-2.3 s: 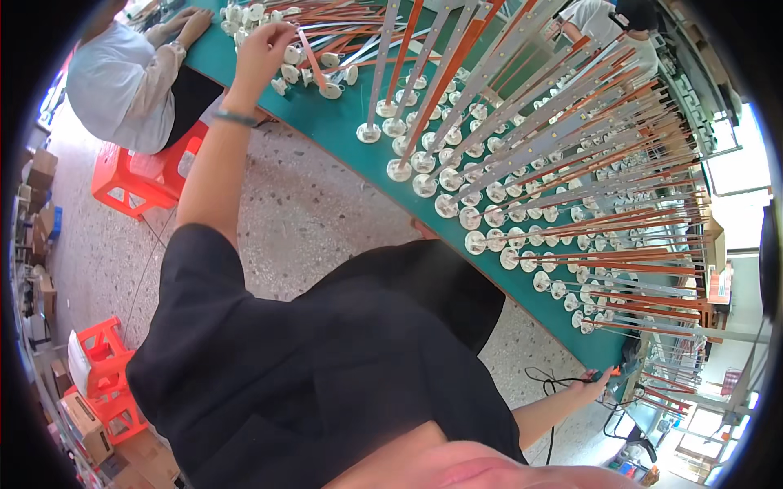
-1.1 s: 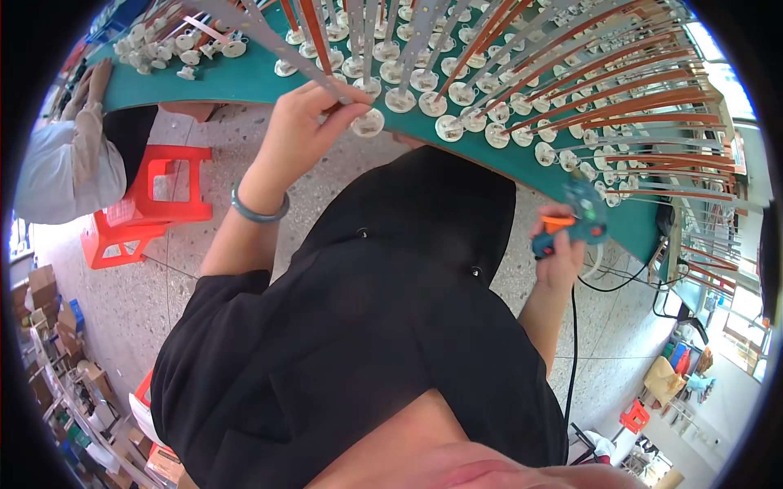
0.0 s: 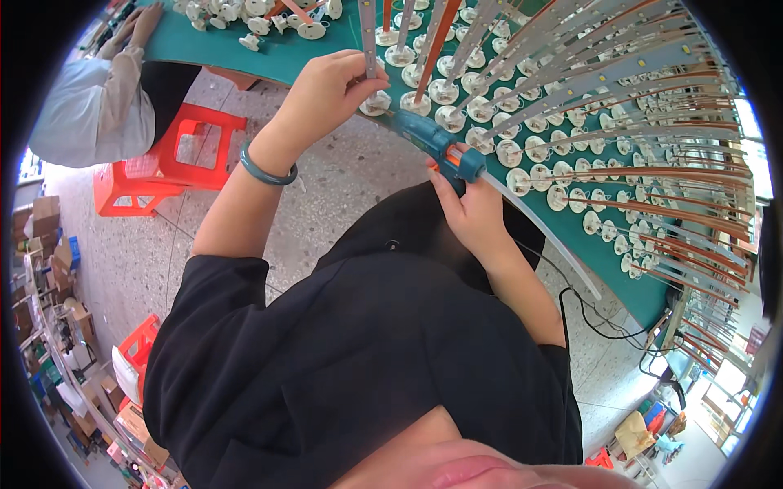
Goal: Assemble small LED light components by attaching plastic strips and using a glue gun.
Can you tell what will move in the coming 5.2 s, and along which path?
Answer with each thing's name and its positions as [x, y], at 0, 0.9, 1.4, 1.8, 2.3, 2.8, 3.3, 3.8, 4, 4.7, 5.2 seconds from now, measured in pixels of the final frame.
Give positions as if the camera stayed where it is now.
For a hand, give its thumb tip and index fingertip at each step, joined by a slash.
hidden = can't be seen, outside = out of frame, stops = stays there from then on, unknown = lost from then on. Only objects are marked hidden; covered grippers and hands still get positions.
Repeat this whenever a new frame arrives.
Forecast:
teal hot glue gun: [438, 144] [425, 128] [427, 127] [433, 136] [429, 133] [431, 132] [433, 135] [469, 146] [466, 148] [474, 156] [475, 157]
LED strip with round white base: [369, 51] [374, 53] [370, 52] [332, 44] [357, 49] [377, 51] [375, 52] [382, 39] [383, 38] stops
left hand: [379, 84]/[378, 76] [380, 85]/[380, 77] [378, 85]/[378, 78] [372, 88]/[379, 83] [375, 86]/[386, 77] [379, 85]/[390, 77] [379, 84]/[391, 77] [382, 71]/[393, 56] [383, 69]/[394, 52] [313, 106]/[304, 109] outside
right hand: [433, 177]/[445, 150] [424, 161]/[442, 133] [423, 161]/[440, 136] [431, 167]/[436, 148] [426, 166]/[437, 145] [426, 166]/[441, 142] [430, 167]/[446, 141] [458, 178]/[459, 162] [456, 179]/[458, 163] [464, 183]/[465, 161] [464, 186]/[468, 161]

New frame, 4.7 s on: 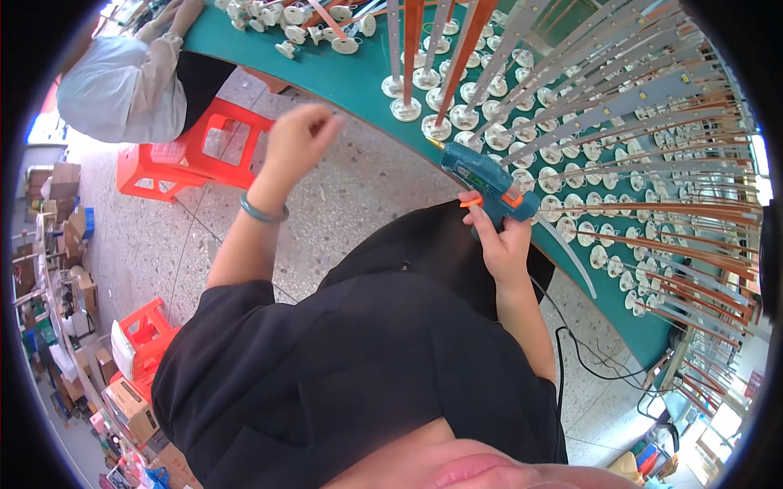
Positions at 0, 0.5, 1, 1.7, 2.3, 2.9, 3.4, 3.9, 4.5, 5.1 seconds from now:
teal hot glue gun: [487, 181] [488, 182] [486, 182] [476, 173] [432, 144] [426, 136] [431, 137] [436, 138] [430, 139] [425, 138]
LED strip with round white base: hidden hidden hidden [353, 52] [376, 65] [376, 66] [377, 63] [330, 62] [361, 68] [362, 70]
left hand: [339, 118]/[330, 120] outside outside [366, 84]/[367, 74] [380, 95]/[370, 89] [379, 97]/[370, 91] [381, 96]/[370, 90] [354, 94]/[364, 86] [367, 97]/[377, 90] [366, 96]/[376, 90]
right hand: [476, 207]/[479, 186] [476, 209]/[481, 186] [473, 210]/[478, 189] [465, 203]/[465, 181] [428, 177]/[438, 152] [421, 170]/[434, 147] unknown

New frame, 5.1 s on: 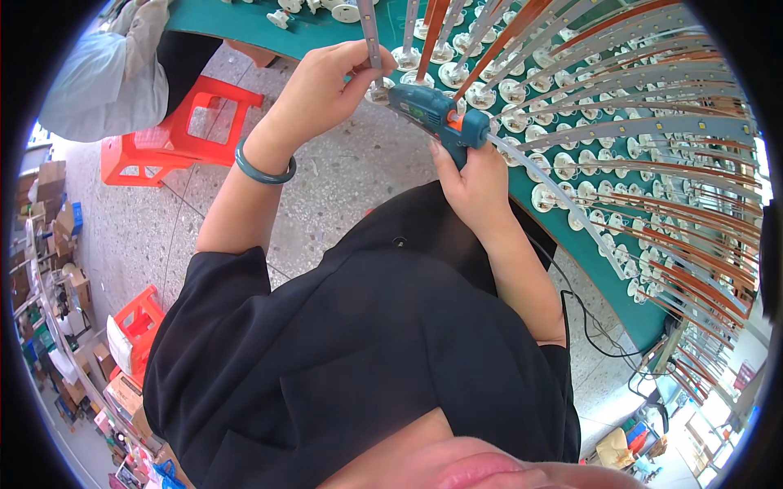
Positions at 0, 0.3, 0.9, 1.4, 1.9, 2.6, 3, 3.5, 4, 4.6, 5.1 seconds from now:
teal hot glue gun: [439, 116] [441, 116] [459, 132] [484, 141] [478, 150] [484, 154] [486, 147] [491, 144] stops
LED strip with round white base: [372, 40] [371, 40] [359, 33] outside outside hidden hidden hidden hidden hidden hidden
left hand: [376, 69]/[388, 63] [376, 71]/[389, 63] [365, 65]/[376, 56] outside outside outside outside outside outside outside [225, 20]/outside
right hand: [434, 147]/[444, 130] [438, 148]/[446, 127] [455, 163]/[458, 152] [473, 172]/[471, 154] [465, 180]/[467, 162] [469, 187]/[474, 156] [471, 180]/[474, 152] [473, 175]/[474, 149] [483, 172]/[477, 160] [483, 172]/[480, 155] [482, 175]/[476, 162]

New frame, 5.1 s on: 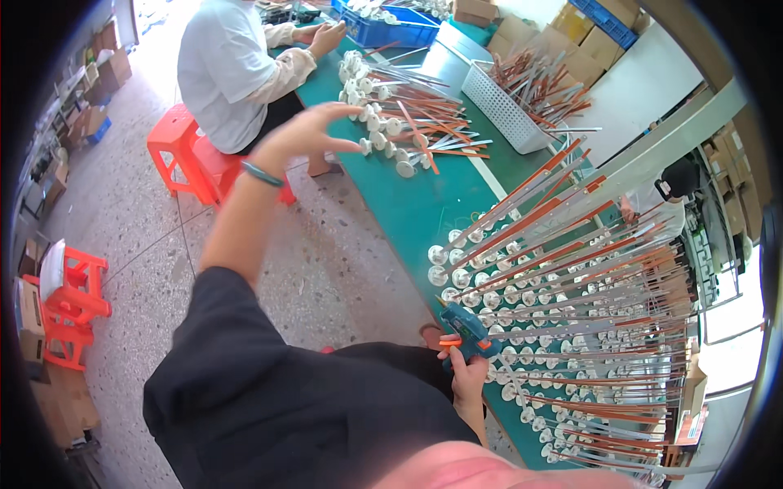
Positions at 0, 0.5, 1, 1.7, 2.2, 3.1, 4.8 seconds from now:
left hand: [354, 143]/[363, 107] [282, 252]/[276, 241] [349, 334]/[335, 331] [319, 337]/[319, 335] [339, 143]/[342, 140] [371, 133]/[366, 138] [422, 231]/[425, 225]

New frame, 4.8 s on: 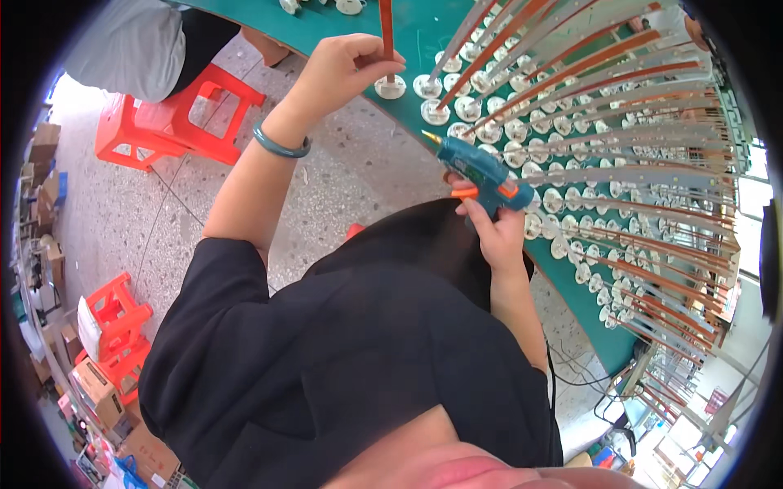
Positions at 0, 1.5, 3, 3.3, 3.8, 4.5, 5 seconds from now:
teal hot glue gun: [483, 172] [446, 133] [442, 132] [440, 134] [470, 162] [466, 163] [483, 163]
LED strip with round white base: [388, 37] [412, 50] [393, 59] [395, 56] outside outside outside
left hand: [394, 67]/[396, 59] [402, 82]/[400, 76] [389, 85]/[396, 77] [390, 83]/[398, 75] outside outside outside
right hand: [468, 199]/[471, 176] [435, 163]/[447, 143] [432, 161]/[442, 152] [430, 166]/[445, 146] [453, 189]/[460, 165] [452, 190]/[461, 164] [462, 189]/[470, 167]

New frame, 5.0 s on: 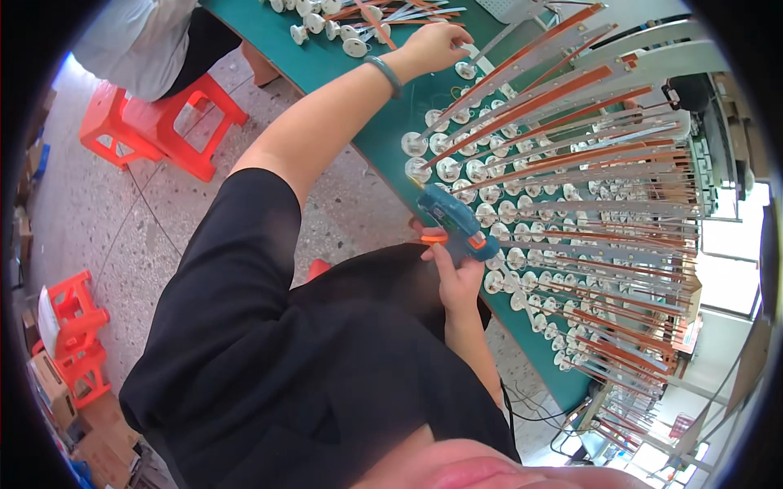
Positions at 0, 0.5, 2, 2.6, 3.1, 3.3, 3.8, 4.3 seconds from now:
teal hot glue gun: [455, 222] [455, 224] [447, 224] [449, 224] [430, 204] [428, 192] [420, 185] [425, 184]
LED strip with round white base: hidden hidden [372, 72] [375, 79] [383, 98] [395, 103] [397, 107] [400, 101]
left hand: [465, 51]/[467, 42] outside [370, 103]/[378, 101] [385, 123]/[389, 117] [389, 139]/[391, 129] [392, 141]/[395, 131] stops
right hand: [433, 246]/[443, 225] [433, 247]/[440, 226] [430, 250]/[438, 226] [431, 248]/[438, 226] [416, 233]/[423, 216] [413, 223]/[421, 207] [410, 209]/[418, 203] [410, 216]/[424, 197]

